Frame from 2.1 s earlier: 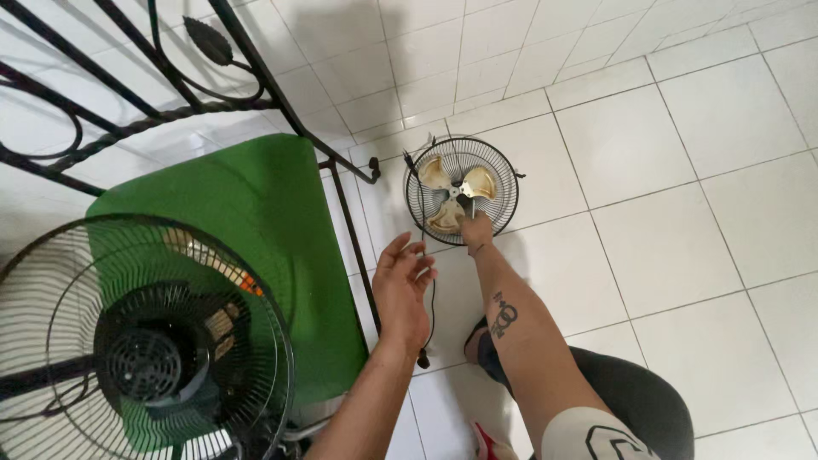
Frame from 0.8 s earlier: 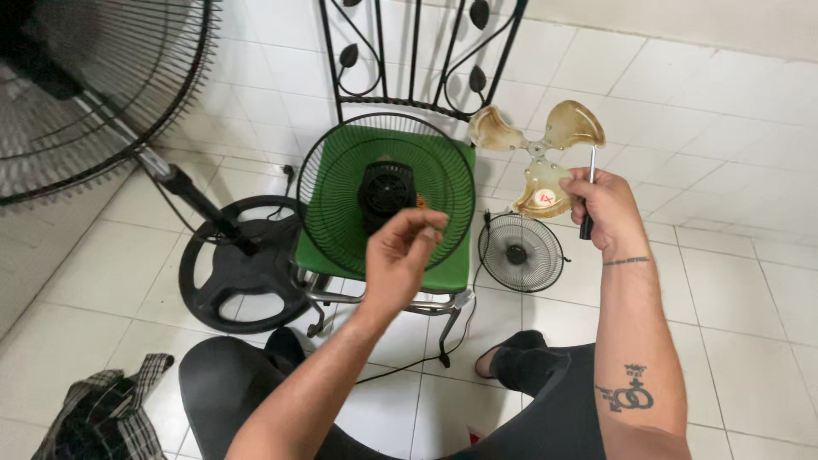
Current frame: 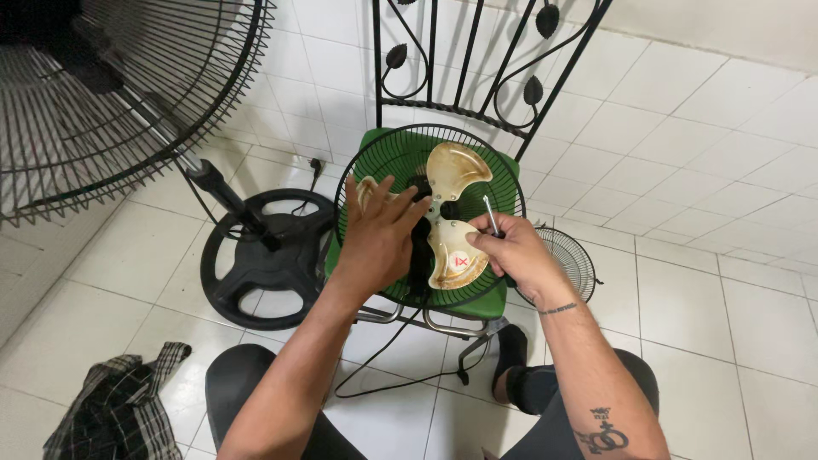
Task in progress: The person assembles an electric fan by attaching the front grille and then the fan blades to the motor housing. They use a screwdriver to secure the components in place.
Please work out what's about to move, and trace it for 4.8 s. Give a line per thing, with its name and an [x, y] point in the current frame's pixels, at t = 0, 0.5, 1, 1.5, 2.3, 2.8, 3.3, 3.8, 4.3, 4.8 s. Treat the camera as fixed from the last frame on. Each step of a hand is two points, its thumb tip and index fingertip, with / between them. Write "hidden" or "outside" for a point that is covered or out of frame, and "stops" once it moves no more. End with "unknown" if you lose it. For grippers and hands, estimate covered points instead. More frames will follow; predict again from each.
black-handled screwdriver: [493, 222] [493, 223] [485, 228] [498, 212] [467, 223] stops
right hand: [471, 236]/[469, 233] [470, 237]/[470, 234] [469, 238]/[471, 228] [492, 229]/[486, 198] [477, 235]/[477, 213] [475, 234]/[476, 212] [471, 232]/[472, 211] stops

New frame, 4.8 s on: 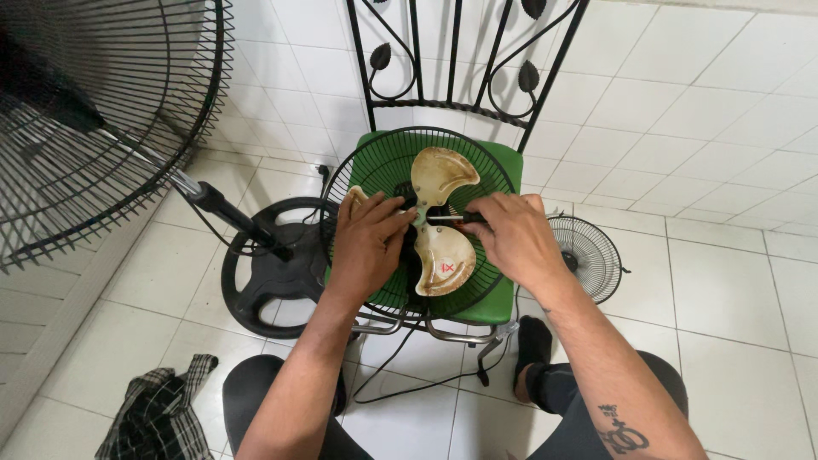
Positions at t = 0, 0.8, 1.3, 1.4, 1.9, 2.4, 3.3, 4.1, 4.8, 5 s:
cream three-blade fan propeller: [421, 213] [421, 214] [421, 214] [421, 215] [419, 215] [420, 215] [424, 213] [432, 216] [435, 231] [435, 231]
black-handled screwdriver: [463, 217] [460, 222] [461, 215] [461, 215] [461, 214] [462, 215] [460, 213] [483, 211] [605, 279] [604, 290]
left hand: [403, 227]/[413, 210] [403, 228]/[415, 213] [403, 227]/[415, 212] [403, 227]/[415, 212] [401, 228]/[413, 213] [402, 226]/[413, 211] [415, 219]/[418, 209] [423, 229]/[426, 214] [569, 272]/[566, 258] [545, 277]/[540, 264]
right hand: [466, 228]/[472, 211] [462, 220]/[467, 215] [472, 225]/[465, 210] [471, 223]/[464, 209] [469, 223]/[470, 208] [470, 226]/[472, 210] [470, 223]/[468, 208] [494, 221]/[499, 202] [595, 281]/[599, 292] [595, 294]/[609, 305]

